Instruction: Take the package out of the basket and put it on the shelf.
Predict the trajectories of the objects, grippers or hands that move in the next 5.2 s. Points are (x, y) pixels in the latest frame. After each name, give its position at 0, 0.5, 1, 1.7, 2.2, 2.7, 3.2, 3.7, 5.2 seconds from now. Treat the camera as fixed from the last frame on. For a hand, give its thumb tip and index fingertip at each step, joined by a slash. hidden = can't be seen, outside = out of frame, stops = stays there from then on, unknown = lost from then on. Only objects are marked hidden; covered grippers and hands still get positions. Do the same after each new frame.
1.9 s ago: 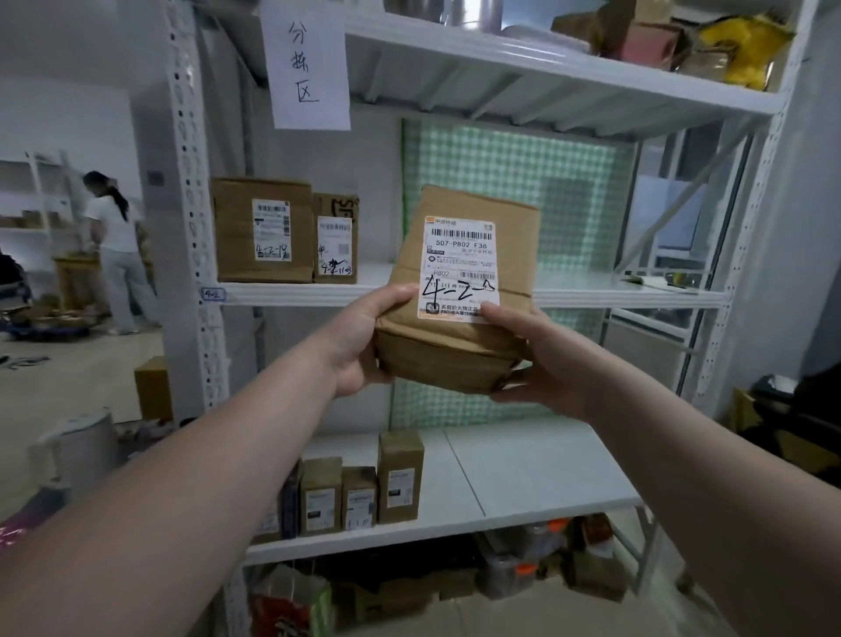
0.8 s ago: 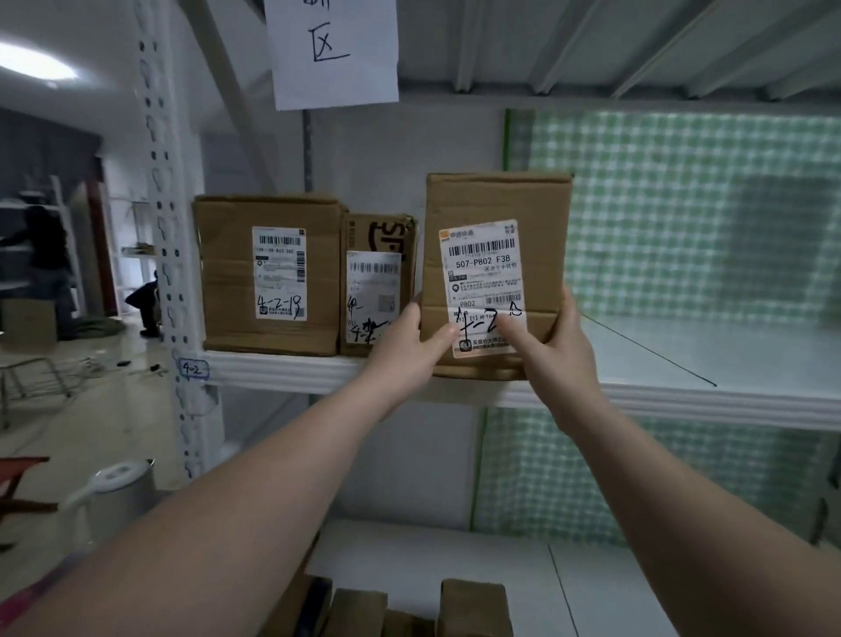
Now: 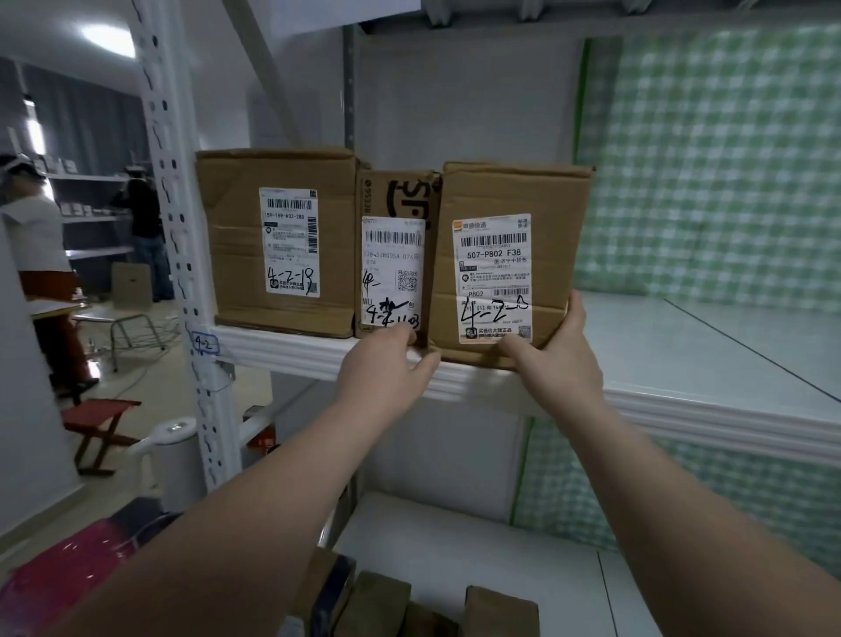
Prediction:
left hand: (436, 348)/(413, 344) (430, 334)/(408, 333) (426, 335)/(409, 333) (409, 418)/(404, 371) outside outside unknown
right hand: (500, 336)/(565, 287) (515, 329)/(568, 297) (516, 334)/(562, 305) (505, 395)/(543, 349) outside outside unknown

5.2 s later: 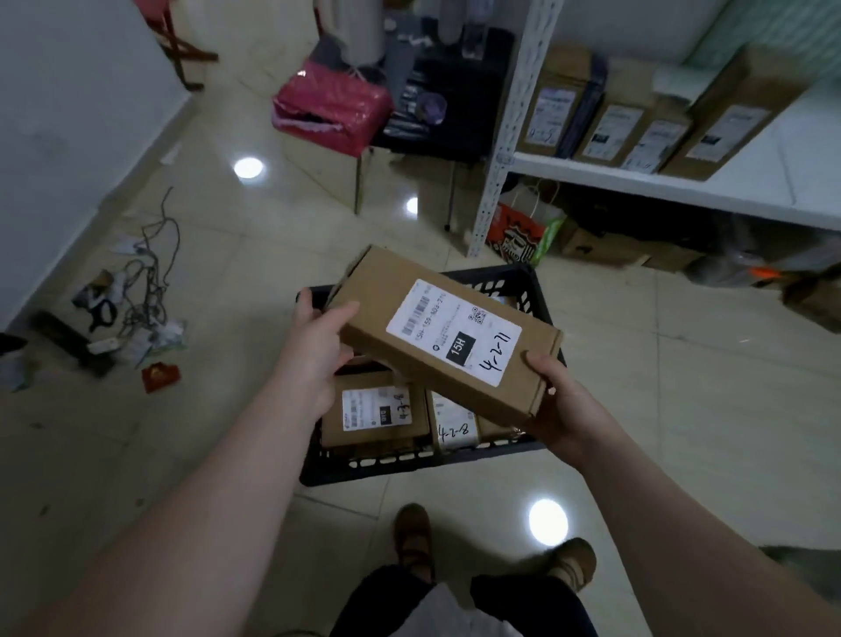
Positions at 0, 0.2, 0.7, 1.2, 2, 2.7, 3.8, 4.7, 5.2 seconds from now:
long cardboard box with 15H label (4-2-11): (444, 334) (461, 276) (545, 254) (678, 264) hidden hidden outside outside outside
left hand: (360, 302)/(314, 289) (454, 308)/(402, 294) (484, 321)/(499, 287) (597, 301)/(588, 285) unknown
right hand: (516, 359)/(513, 362) (530, 330)/(519, 322) (623, 326)/(557, 316) (679, 322)/(607, 319) unknown

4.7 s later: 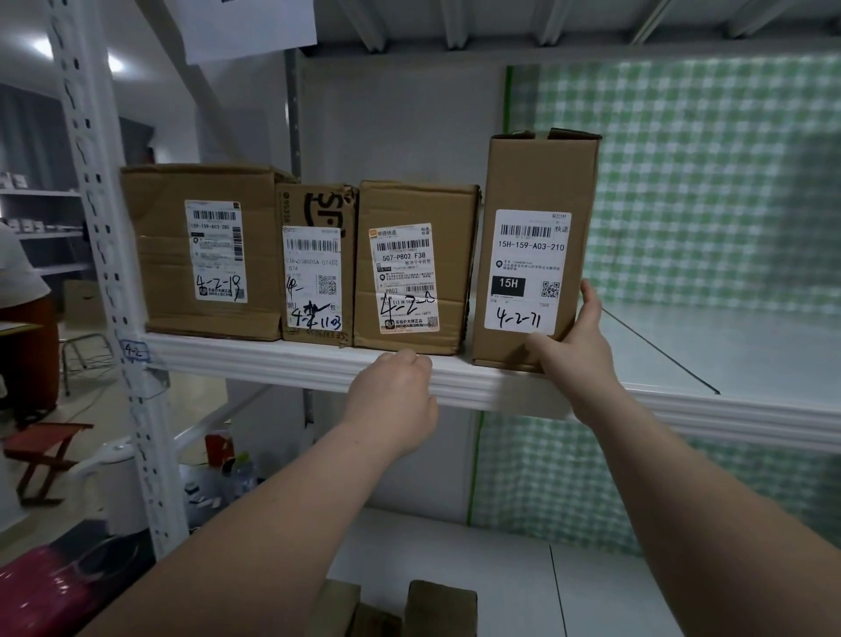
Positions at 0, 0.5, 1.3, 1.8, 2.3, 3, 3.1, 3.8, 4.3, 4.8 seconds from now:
long cardboard box with 15H label (4-2-11): (534, 252) (524, 250) (519, 250) (501, 269) hidden hidden hidden hidden hidden hidden
left hand: (432, 385)/(427, 364) (427, 390)/(426, 370) (428, 403)/(426, 371) (393, 535)/(407, 475) outside unknown
right hand: (531, 334)/(584, 280) (523, 332)/(561, 286) (534, 340)/(568, 303) (474, 510)/(481, 481) outside unknown

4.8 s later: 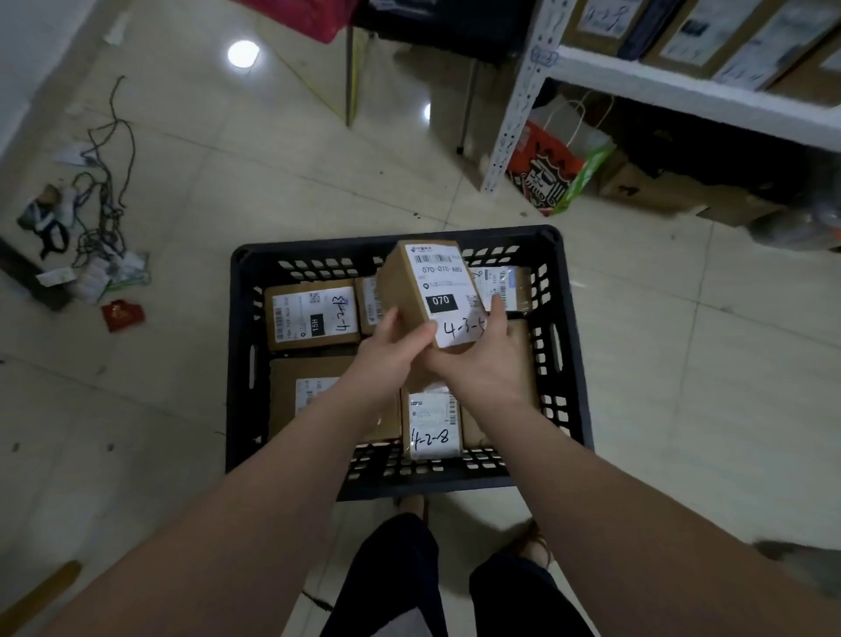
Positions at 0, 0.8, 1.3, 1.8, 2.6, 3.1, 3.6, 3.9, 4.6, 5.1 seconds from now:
small cardboard box with 070 label (4-3-5): (432, 294) (772, 301) outside outside outside outside outside outside outside outside
left hand: (438, 314)/(412, 298) outside/(786, 340) outside outside outside (783, 150)/(794, 136) (808, 140)/(816, 119) (813, 140)/(820, 118) (812, 141)/(818, 121) (808, 142)/(815, 123)
right hand: (421, 346)/(498, 289) outside outside outside outside outside outside outside outside outside

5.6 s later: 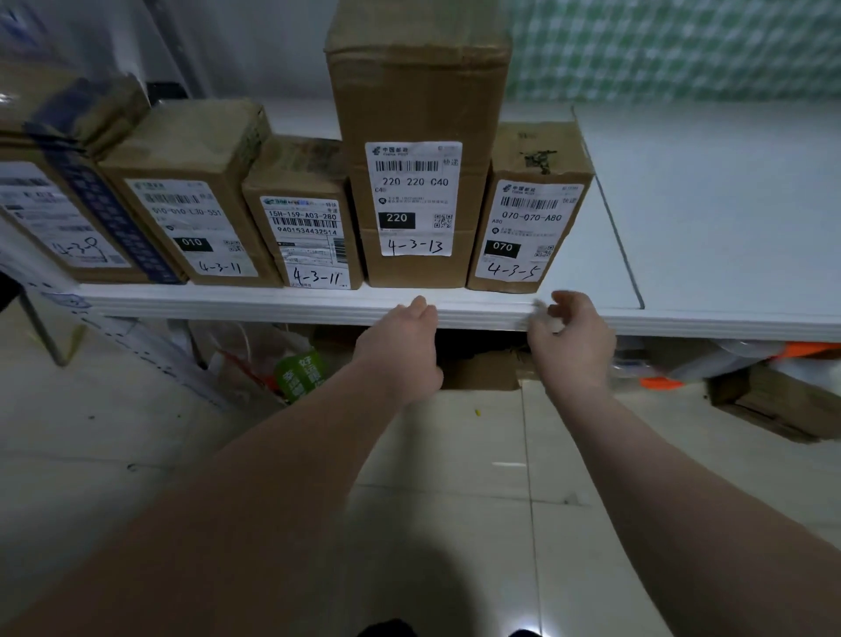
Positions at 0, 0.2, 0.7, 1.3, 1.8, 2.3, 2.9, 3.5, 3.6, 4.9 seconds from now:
left hand: (431, 362)/(432, 311) (409, 399)/(407, 385) outside unknown
right hand: (541, 313)/(553, 291) (541, 383)/(534, 369) outside unknown

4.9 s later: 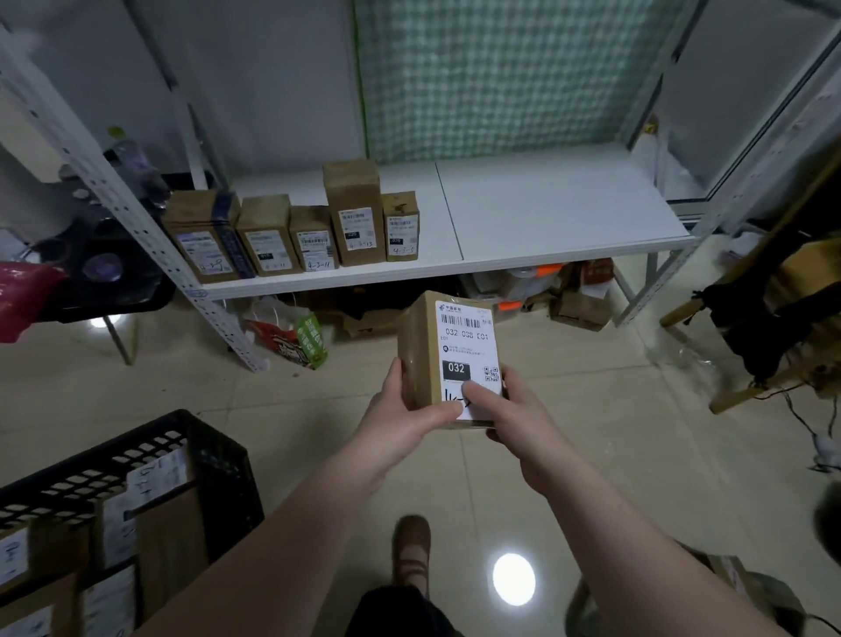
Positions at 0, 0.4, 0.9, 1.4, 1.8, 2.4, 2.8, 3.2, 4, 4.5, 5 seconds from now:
small taped cardboard box with 032 label (4-3-7): (452, 359) (465, 271) (463, 219) (450, 224) (441, 232) (439, 229) stops
left hand: (461, 402)/(434, 355) (478, 321)/(425, 277) (446, 264)/(418, 241) (416, 282)/(402, 261) (403, 286)/(398, 273) (406, 281)/(400, 262) (407, 280)/(402, 260) (405, 287)/(397, 270) (413, 279)/(410, 278) (370, 319)/(375, 324) (294, 453)/(297, 456)
right hand: (465, 388)/(471, 366) (445, 312)/(474, 286) (445, 250)/(474, 229) (432, 248)/(476, 223) (419, 256)/(463, 235) (436, 255)/(454, 233) (438, 252)/(453, 234) (439, 254)/(452, 235) (444, 271)/(449, 268) (435, 322)/(434, 319) (421, 441)/(416, 438)

